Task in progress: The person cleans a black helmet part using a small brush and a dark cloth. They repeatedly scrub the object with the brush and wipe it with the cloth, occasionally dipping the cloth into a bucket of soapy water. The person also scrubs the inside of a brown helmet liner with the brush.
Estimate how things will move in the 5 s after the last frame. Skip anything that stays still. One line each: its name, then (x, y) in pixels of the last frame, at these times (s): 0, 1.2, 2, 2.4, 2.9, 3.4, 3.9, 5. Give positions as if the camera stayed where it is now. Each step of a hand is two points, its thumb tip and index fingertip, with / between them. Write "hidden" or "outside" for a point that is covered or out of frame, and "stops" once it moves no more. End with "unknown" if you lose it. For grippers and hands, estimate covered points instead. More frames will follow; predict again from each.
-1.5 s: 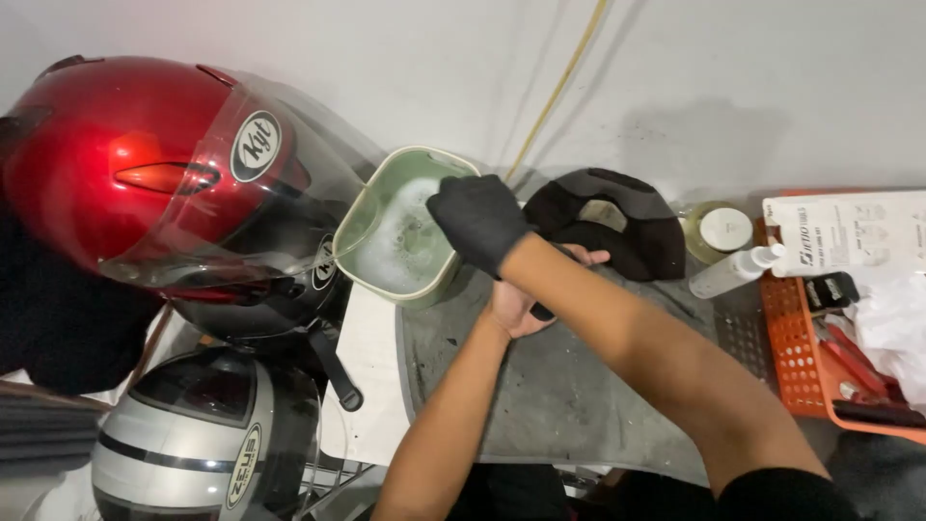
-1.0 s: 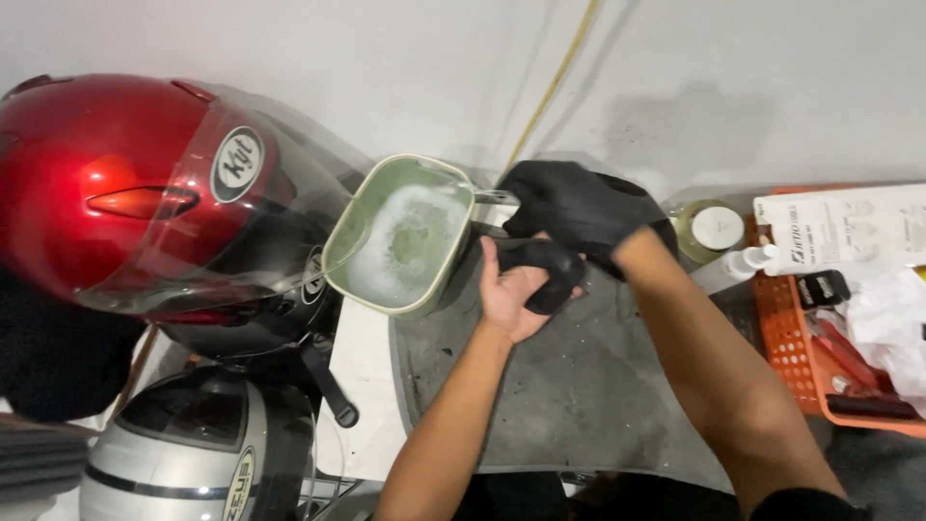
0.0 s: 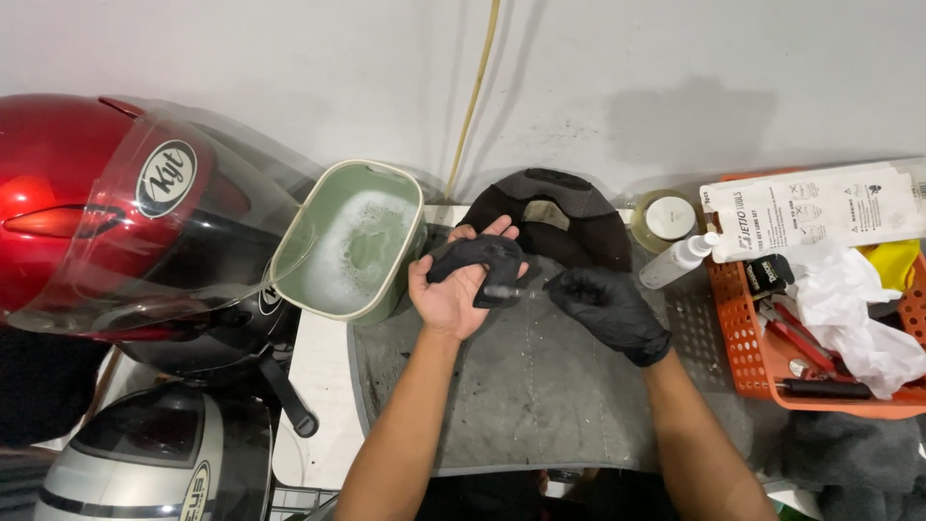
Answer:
black helmet cheek pad: (489, 259) (482, 256) (480, 255) (483, 258) (482, 259) (486, 269) (490, 306) (476, 265)
left hand: (424, 260)/(471, 237) (418, 261)/(460, 239) (412, 263)/(456, 239) (415, 263)/(460, 241) (415, 260)/(457, 246) (427, 264)/(461, 257) (450, 261)/(472, 259) (419, 260)/(470, 230)
right hand: (563, 291)/(552, 271) (537, 283)/(538, 275) (547, 285)/(548, 278) (548, 288)/(552, 276) (550, 290)/(556, 281) (547, 278)/(551, 271) (378, 241)/(385, 242) (542, 305)/(540, 287)

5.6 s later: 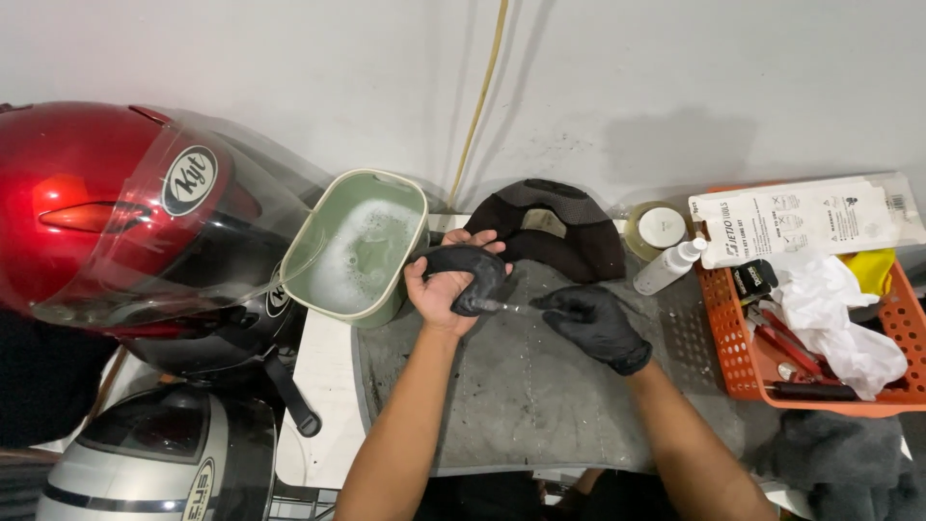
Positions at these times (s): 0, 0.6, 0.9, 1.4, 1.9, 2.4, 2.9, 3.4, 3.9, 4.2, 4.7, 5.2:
black helmet cheek pad: (476, 266) (481, 268) (484, 269) (495, 279) stops
small toothbrush: (517, 308) (526, 286) (526, 301) (514, 297) (521, 292) (521, 293) (519, 310) (519, 302) (520, 301) (527, 296) (522, 314) (523, 310)
left hand: (419, 262)/(467, 238) (426, 261)/(471, 241) (434, 262)/(478, 244) (450, 265)/(494, 251) (452, 266)/(494, 253) (450, 265)/(494, 253) (452, 265)/(495, 256) (457, 263)/(497, 256) stops

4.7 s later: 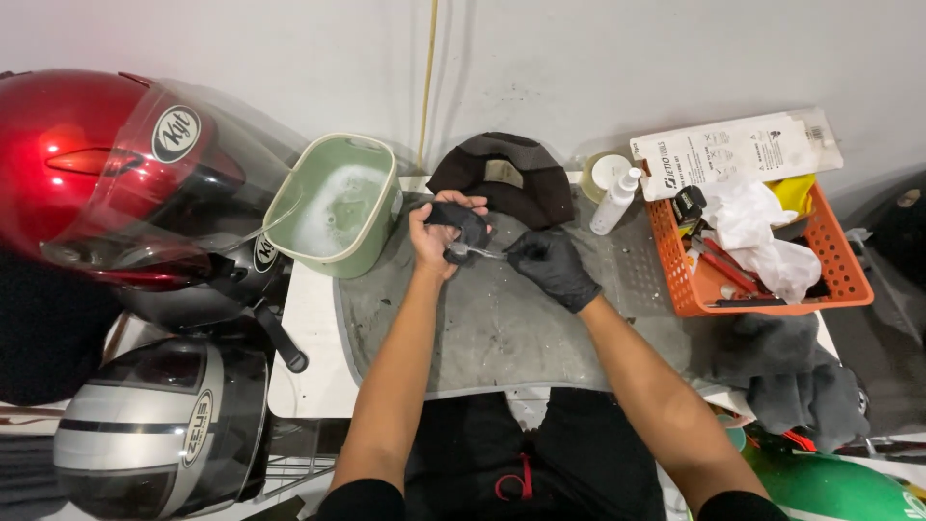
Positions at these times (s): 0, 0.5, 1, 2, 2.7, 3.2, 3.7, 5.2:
black helmet cheek pad: (463, 221) (464, 223) (465, 224) (467, 226) (467, 226) (463, 221) hidden (438, 207)
small toothbrush: (491, 255) (491, 250) (497, 242) (502, 243) (495, 259) (497, 243) (383, 197) (474, 244)
left hand: (426, 203)/(464, 199) (432, 206)/(467, 203) (431, 206)/(466, 204) (433, 205)/(467, 204) (431, 205)/(467, 205) (425, 206)/(464, 202) (419, 212)/(454, 201) (389, 208)/(428, 188)
right hand: (508, 256)/(508, 248) (512, 252)/(511, 246) (516, 246)/(518, 245) (521, 246)/(522, 241) (515, 260)/(516, 255) (521, 250)/(524, 246) (401, 200)/(403, 189) (493, 247)/(494, 237)

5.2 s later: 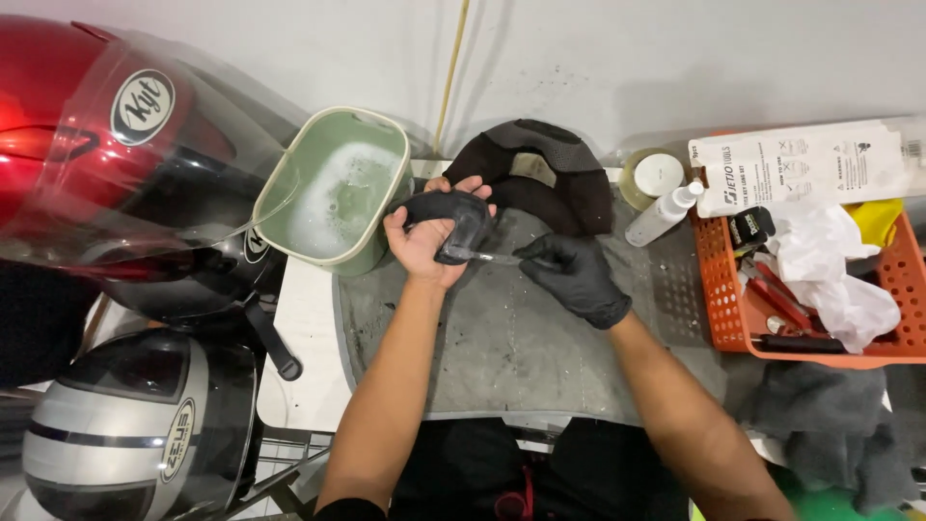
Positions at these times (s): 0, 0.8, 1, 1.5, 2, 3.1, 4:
small toothbrush: (493, 258) (521, 228) (527, 226) (519, 227) (512, 249) (518, 246) (517, 240)
right hand: (515, 263)/(517, 252) (546, 240)/(548, 229) (549, 234)/(551, 227) (548, 241)/(556, 230) (530, 258)/(537, 245) (542, 252)/(551, 243) (536, 248)/(541, 242)

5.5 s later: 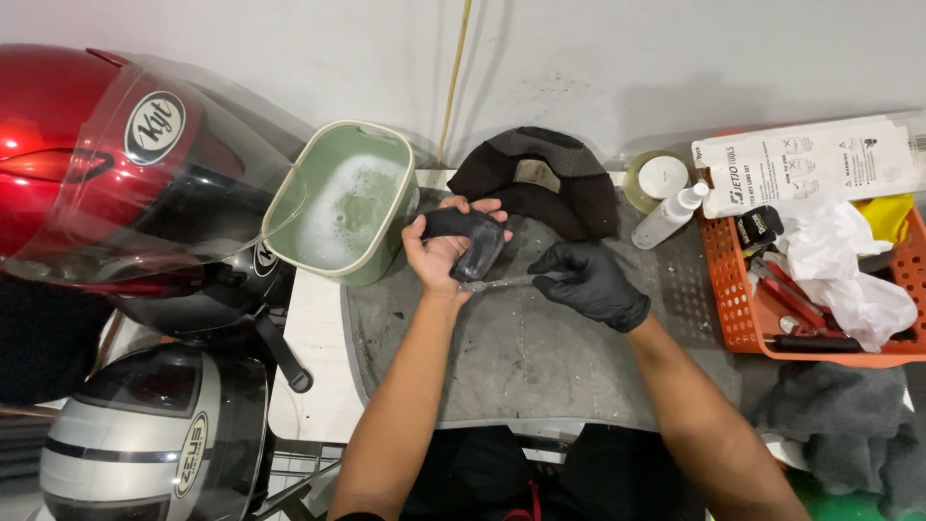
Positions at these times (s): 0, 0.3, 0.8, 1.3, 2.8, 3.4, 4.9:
black helmet cheek pad: (475, 233) (477, 237) (475, 240) (474, 238) (480, 242) (493, 204) (455, 234)
small toothbrush: (514, 281) (519, 280) (519, 273) (518, 281) (536, 242) hidden (500, 277)
left hand: (418, 221)/(465, 214) (429, 213)/(471, 217) (447, 202)/(484, 227) (444, 197)/(489, 234) (444, 201)/(496, 236) (486, 230)/(494, 227) (433, 244)/(459, 222)
right hand: (535, 276)/(533, 266) (540, 275)/(541, 263) (539, 273)/(542, 259) (540, 278)/(541, 264) (538, 250)/(549, 233) (368, 190)/(387, 193) (522, 275)/(523, 267)

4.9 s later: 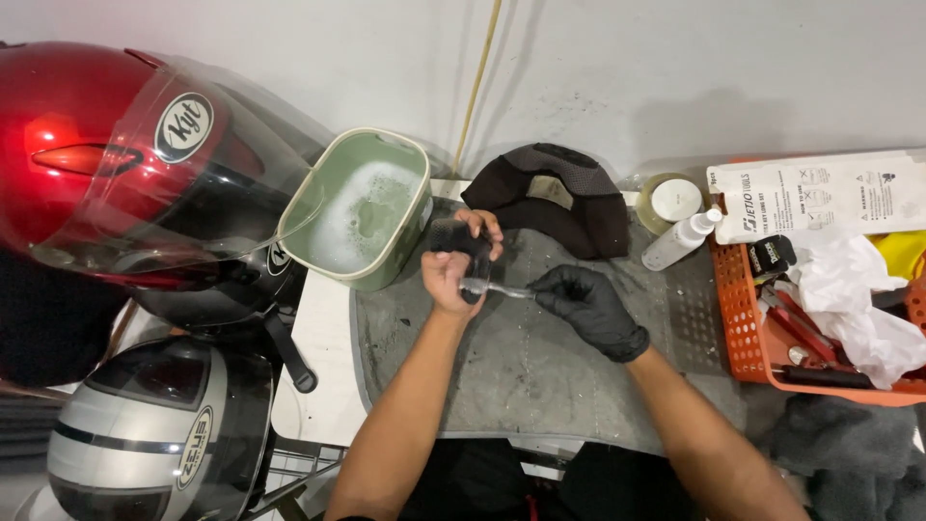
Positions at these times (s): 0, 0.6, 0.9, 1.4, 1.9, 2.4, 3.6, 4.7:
black helmet cheek pad: (466, 246) (470, 247) (469, 247) (471, 249) (470, 250) (472, 250) (494, 258) (491, 257)
small toothbrush: (508, 291) (515, 293) (514, 291) (517, 268) (520, 278) (516, 294) stops
left hand: (443, 255)/(470, 234) (434, 249)/(471, 234) (423, 245)/(465, 232) (425, 240)/(467, 235) (420, 237)/(463, 234) (423, 238)/(465, 237) (462, 237)/(496, 248) (457, 231)/(492, 247)
right hand: (530, 290)/(530, 282) (531, 291)/(535, 285) (534, 296)/(536, 286) (539, 275)/(541, 266) (541, 288)/(543, 274) (535, 301)/(538, 290) (532, 298)/(537, 288) (539, 298)/(545, 286)

